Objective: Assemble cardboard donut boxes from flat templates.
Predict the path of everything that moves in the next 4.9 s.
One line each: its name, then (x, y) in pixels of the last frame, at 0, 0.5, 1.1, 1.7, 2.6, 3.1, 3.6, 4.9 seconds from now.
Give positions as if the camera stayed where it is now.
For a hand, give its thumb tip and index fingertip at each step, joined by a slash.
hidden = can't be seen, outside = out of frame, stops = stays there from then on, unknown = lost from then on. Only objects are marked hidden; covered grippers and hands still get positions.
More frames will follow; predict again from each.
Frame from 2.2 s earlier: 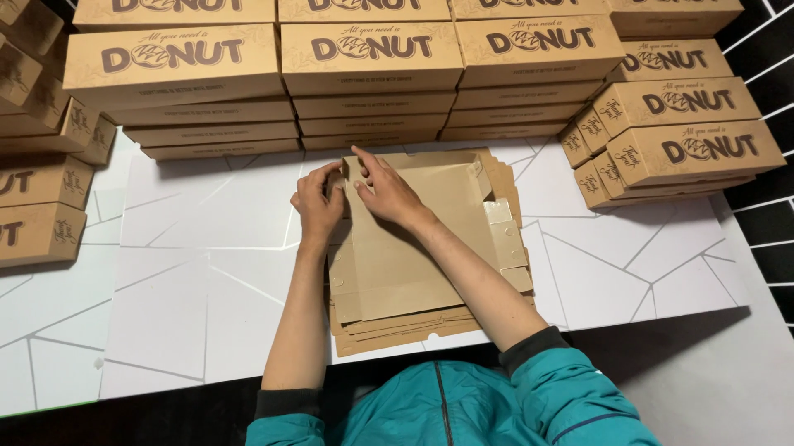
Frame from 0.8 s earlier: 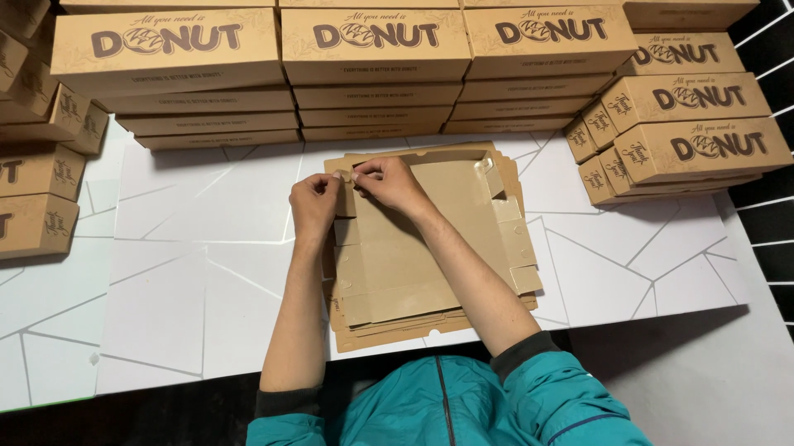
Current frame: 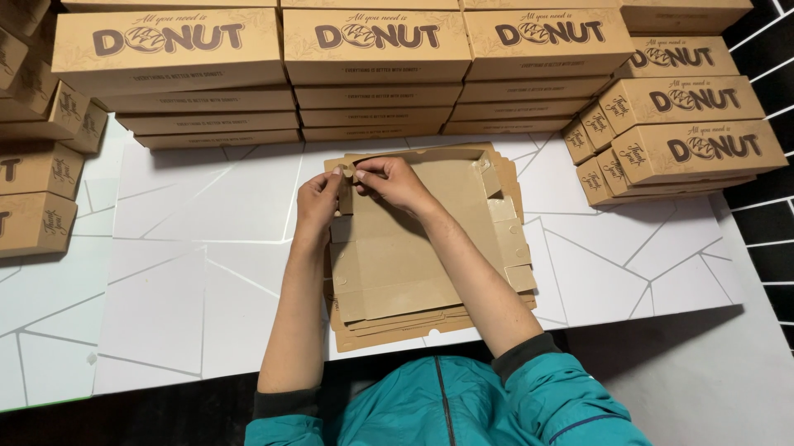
left hand: (339, 171)/(348, 179) (341, 168)/(347, 174) (354, 175)/(351, 165) (351, 172)/(348, 161) (418, 224)/(408, 193) (529, 301)/(510, 275) (532, 291)/(510, 281) (530, 275)/(524, 248)
right hand: (357, 175)/(352, 168) (356, 173)/(352, 164) (358, 178)/(350, 160) (360, 190)/(352, 170) (510, 221)/(510, 215) (524, 255)/(531, 232) (520, 254)/(518, 241) (519, 262)/(515, 252)

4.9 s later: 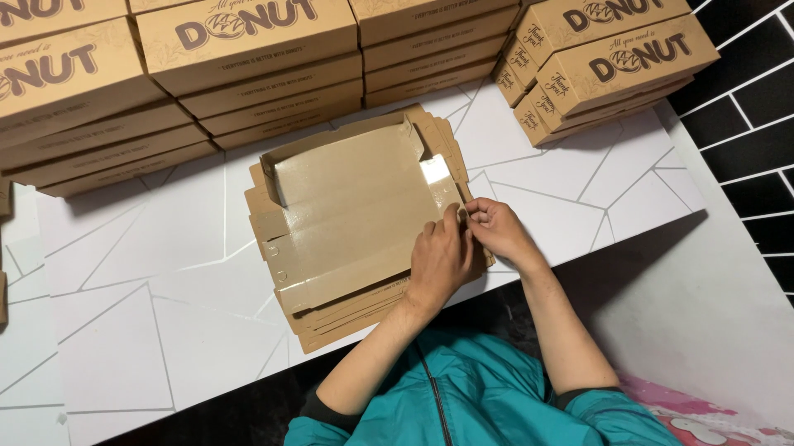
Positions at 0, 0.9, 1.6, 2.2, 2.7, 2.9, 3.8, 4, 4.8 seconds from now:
left hand: (468, 236)/(456, 210) (371, 307)/(388, 247) (292, 306)/(301, 261) (461, 264)/(442, 228) (452, 226)/(443, 219) (442, 210)/(435, 212) (448, 222)/(439, 208) stops
right hand: (460, 224)/(456, 213) (459, 223)/(459, 218) (455, 225)/(458, 218) (449, 225)/(459, 217) (451, 219)/(451, 218) (453, 211)/(451, 212) stops

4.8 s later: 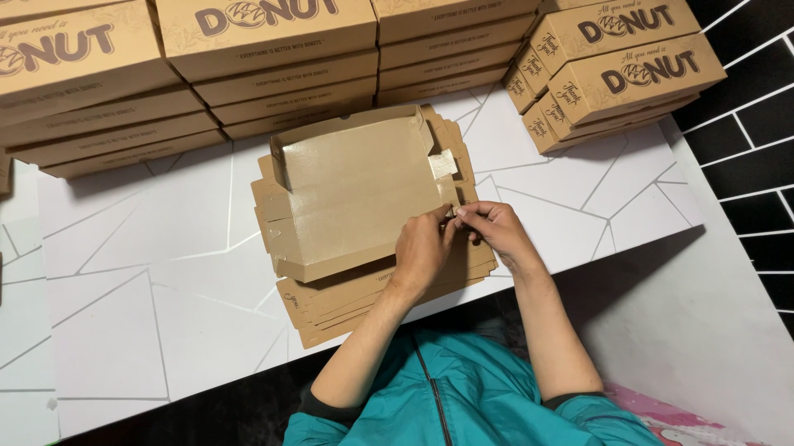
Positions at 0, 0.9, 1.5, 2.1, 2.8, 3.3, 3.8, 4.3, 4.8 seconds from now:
left hand: (451, 223)/(446, 209) (453, 224)/(451, 205) (447, 225)/(440, 210) (379, 280)/(394, 230) (314, 264)/(285, 247) (310, 254)/(313, 256) (311, 258)/(318, 257) (314, 258)/(319, 256) (317, 260)/(323, 258)
right hand: (457, 213)/(454, 211) (456, 215)/(450, 211) (451, 223)/(444, 211) (465, 214)/(461, 208) (349, 278)/(345, 254) (322, 261)/(321, 261) (326, 256)/(319, 261) (328, 256)/(319, 262) (328, 257)/(323, 266)

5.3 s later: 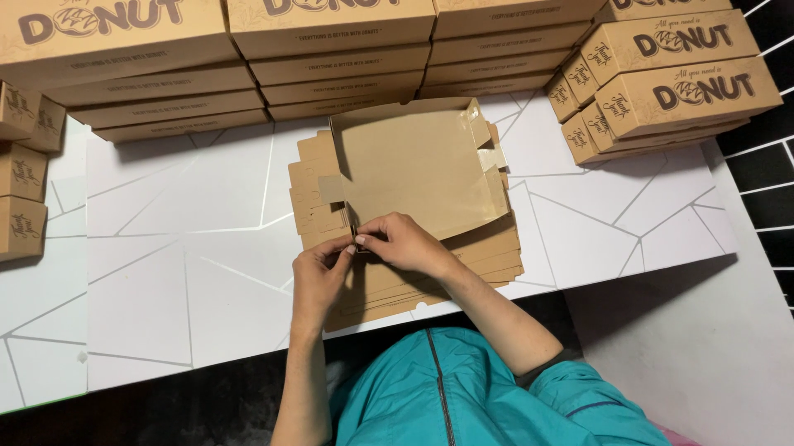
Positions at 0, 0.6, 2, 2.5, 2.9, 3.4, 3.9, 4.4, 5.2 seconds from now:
left hand: (354, 247)/(357, 237) (347, 239)/(344, 230) (500, 233)/(504, 186) (494, 217)/(500, 194) (492, 215)/(496, 195) (380, 174)/(346, 154) (337, 195)/(320, 179) (348, 195)/(336, 171) (451, 235)/(436, 189)
right hand: (358, 240)/(349, 243) (355, 251)/(347, 239) (503, 138)/(496, 130) (481, 146)/(479, 139) (486, 165)/(481, 151) (485, 167)/(484, 152) (478, 168)/(473, 149) (473, 186)/(471, 157) (479, 199)/(484, 177)

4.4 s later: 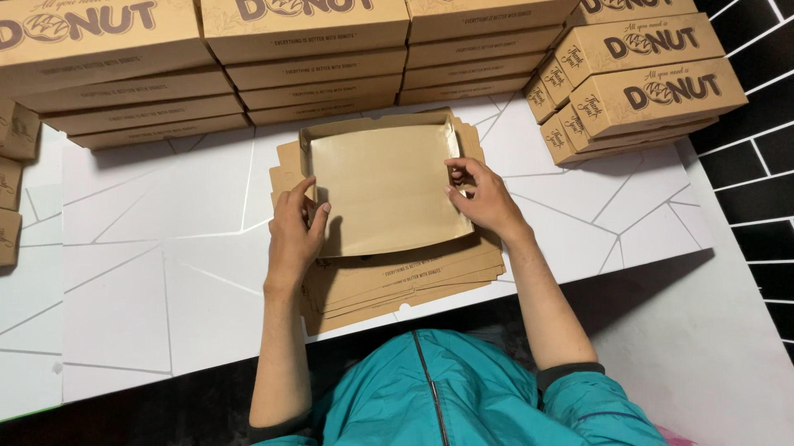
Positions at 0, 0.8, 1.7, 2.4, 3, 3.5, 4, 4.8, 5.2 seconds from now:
brown cardboard donut box template: (386, 186) (384, 195) (381, 195) (381, 196) (382, 199) stops
left hand: (324, 205)/(312, 182) (426, 243)/(410, 198) (447, 205)/(446, 184) (452, 190)/(445, 208) (455, 203)/(440, 208) (451, 201)/(440, 202) (454, 195)/(443, 198) (452, 199)/(447, 188) (450, 204)/(450, 200)
right hand: (449, 195)/(446, 166) (455, 206)/(460, 185) (474, 209)/(458, 193) (463, 217)/(463, 206) (468, 207)/(466, 202) (467, 206)/(461, 195) (470, 208)/(465, 196) (461, 204)/(461, 200) (460, 211)/(456, 221)

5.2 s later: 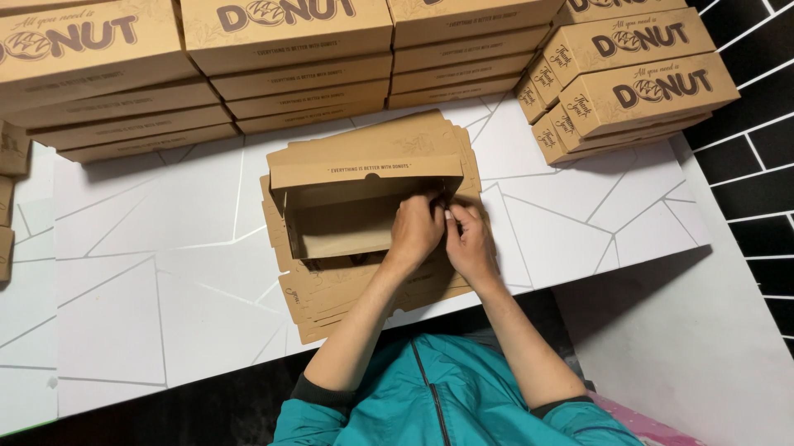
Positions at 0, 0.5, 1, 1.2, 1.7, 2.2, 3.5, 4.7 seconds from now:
brown cardboard donut box template: (367, 207) (365, 204) (368, 202) (369, 196) (367, 190) (376, 193) (383, 197) (386, 204)
left hand: (439, 207)/(440, 203) (439, 210)/(441, 208) (282, 215)/(248, 209) (289, 213)/(282, 203) (284, 217)/(286, 212) (291, 218)/(296, 215) (298, 217)/(300, 217) (310, 224)/(296, 203)
right hand: (450, 213)/(446, 224) (448, 212)/(446, 223) (461, 207)/(478, 177) (404, 221)/(397, 214) (299, 216)/(278, 201) (302, 224)/(319, 229) (317, 240)/(334, 238) (308, 242)/(331, 257)

